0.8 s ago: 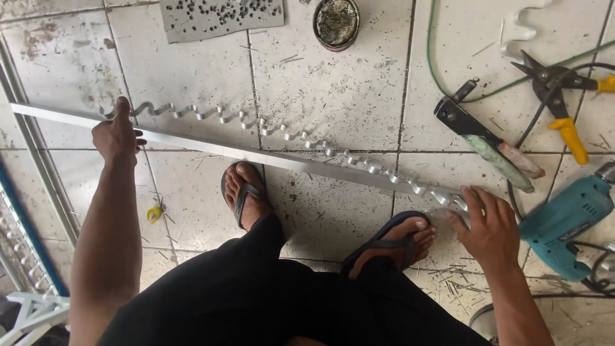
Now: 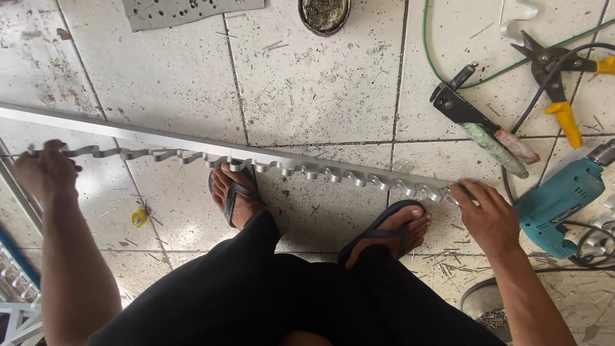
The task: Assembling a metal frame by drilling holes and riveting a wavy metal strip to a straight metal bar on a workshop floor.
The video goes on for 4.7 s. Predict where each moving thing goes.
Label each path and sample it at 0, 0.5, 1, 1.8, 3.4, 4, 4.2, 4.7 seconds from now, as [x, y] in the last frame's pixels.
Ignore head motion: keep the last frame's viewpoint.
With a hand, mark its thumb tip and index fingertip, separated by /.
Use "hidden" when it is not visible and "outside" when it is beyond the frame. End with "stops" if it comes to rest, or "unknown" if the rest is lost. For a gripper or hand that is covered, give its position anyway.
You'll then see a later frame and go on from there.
wavy metal strip: [252, 165] [269, 163] [270, 162] [281, 162] hidden [189, 135] [209, 133] [176, 136]
straight aluminium bar: [245, 153] [246, 152] [240, 151] [254, 149] hidden [220, 134] [234, 130] [212, 134]
left hand: [59, 142]/[62, 149] [93, 132]/[95, 141] [86, 133]/[94, 134] [79, 91]/[71, 101] [501, 108]/outside [385, 158]/[398, 158] [379, 150]/[388, 146] [366, 172]/[364, 159]
right hand: [463, 192]/[452, 184] [465, 196]/[460, 186] [461, 196]/[460, 180] [454, 209]/[447, 198] outside [434, 180]/[436, 160] [426, 170]/[424, 158] [374, 169]/[380, 160]

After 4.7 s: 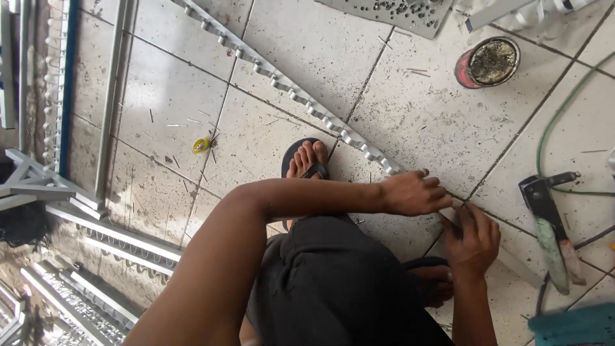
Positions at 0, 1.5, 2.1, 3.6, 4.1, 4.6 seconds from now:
wavy metal strip: [293, 93] [330, 117] [316, 112] [254, 65] [248, 57] [299, 88]
straight aluminium bar: [322, 109] [360, 137] [350, 133] [269, 82] [263, 72] [319, 103]
left hand: [439, 212]/[443, 200] [267, 131]/[272, 115] [235, 97]/[234, 85] [290, 117]/[275, 83] [285, 114]/[282, 87] [296, 173]/[308, 156]
right hand: [445, 214]/[458, 208] [441, 212]/[444, 206] [428, 205]/[438, 203] unknown

